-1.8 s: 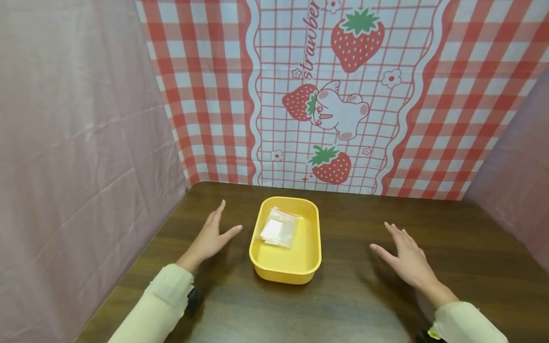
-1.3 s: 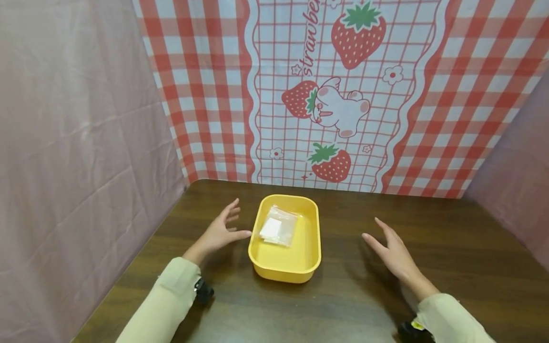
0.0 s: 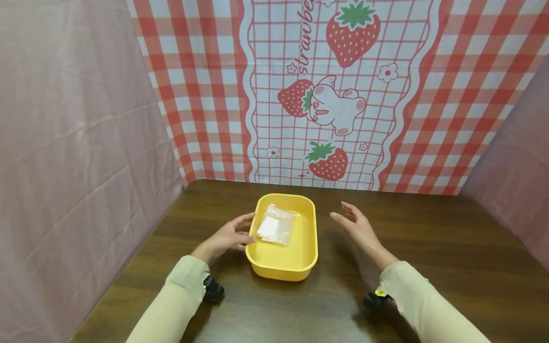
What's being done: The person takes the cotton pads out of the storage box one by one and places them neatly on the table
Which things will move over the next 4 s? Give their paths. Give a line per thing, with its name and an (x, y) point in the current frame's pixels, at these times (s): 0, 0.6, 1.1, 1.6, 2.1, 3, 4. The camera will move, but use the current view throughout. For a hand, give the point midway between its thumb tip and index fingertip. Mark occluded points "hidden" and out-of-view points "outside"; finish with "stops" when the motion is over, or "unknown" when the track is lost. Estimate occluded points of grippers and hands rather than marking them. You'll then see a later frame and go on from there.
cotton pad in clear bag: (276, 225) (276, 225) (276, 225) (276, 225) (276, 225) (276, 220) (287, 208)
right hand: (342, 207) (320, 194) (304, 187) (288, 192) (278, 216) (275, 218) (287, 206)

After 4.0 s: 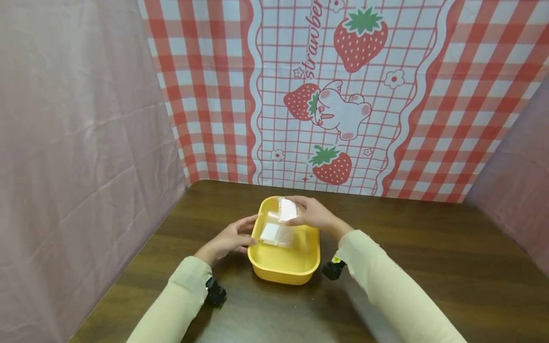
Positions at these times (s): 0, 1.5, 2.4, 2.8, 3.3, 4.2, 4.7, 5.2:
cotton pad in clear bag: (291, 211) (337, 233) (335, 239) stops
right hand: (290, 209) (338, 232) (337, 241) (336, 227) (331, 210) (302, 194) (284, 192) (277, 200)

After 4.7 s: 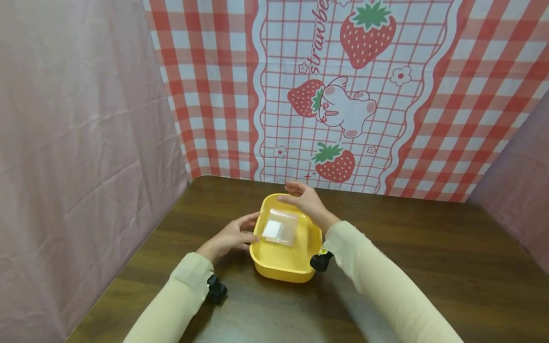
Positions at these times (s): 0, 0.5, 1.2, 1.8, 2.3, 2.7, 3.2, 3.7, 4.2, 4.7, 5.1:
cotton pad in clear bag: (280, 228) (280, 228) (280, 228) (278, 226) (285, 215) (291, 212) (306, 211) (321, 207) (342, 215) (366, 231) (376, 242)
right hand: (286, 189) (279, 197) (276, 224) (280, 224) (285, 214) (291, 210) (305, 211) (319, 207) (339, 215) (363, 230) (373, 242)

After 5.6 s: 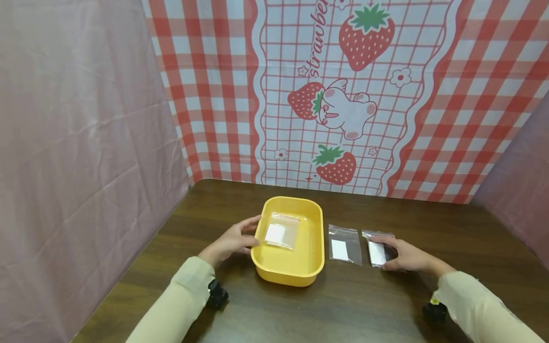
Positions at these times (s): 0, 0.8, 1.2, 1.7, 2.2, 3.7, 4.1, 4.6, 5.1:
cotton pad in clear bag: (282, 232) (282, 232) (282, 232) (282, 232) (282, 232) (282, 232) (282, 232) (280, 230) (282, 219)
right hand: (378, 251) (373, 238) (363, 228) (347, 218) (332, 206) (286, 206) (281, 225) (283, 231) (285, 219)

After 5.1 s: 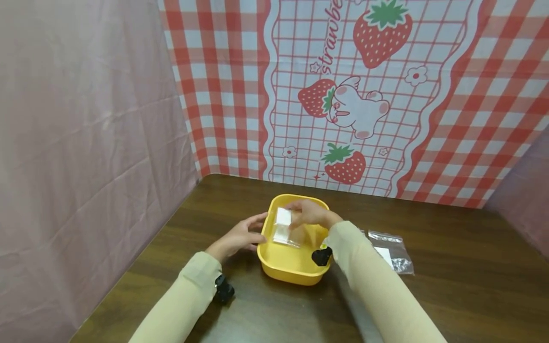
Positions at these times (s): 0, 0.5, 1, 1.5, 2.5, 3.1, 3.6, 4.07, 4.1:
cotton pad in clear bag: (289, 217) (301, 206) (319, 206) (347, 211) (415, 245) (440, 262) stops
right hand: (291, 217) (304, 207) (320, 206) (346, 213) (414, 246) (439, 261) stops

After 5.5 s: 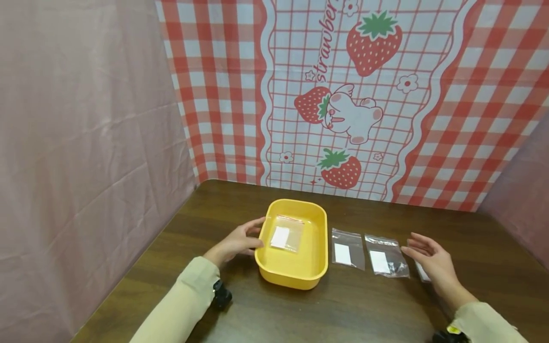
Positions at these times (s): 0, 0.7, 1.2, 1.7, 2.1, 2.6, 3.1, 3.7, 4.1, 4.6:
right hand: (409, 240) (374, 226) (354, 216) (342, 203) (330, 191) (312, 186) (290, 196) (285, 221) (286, 234) (288, 230)

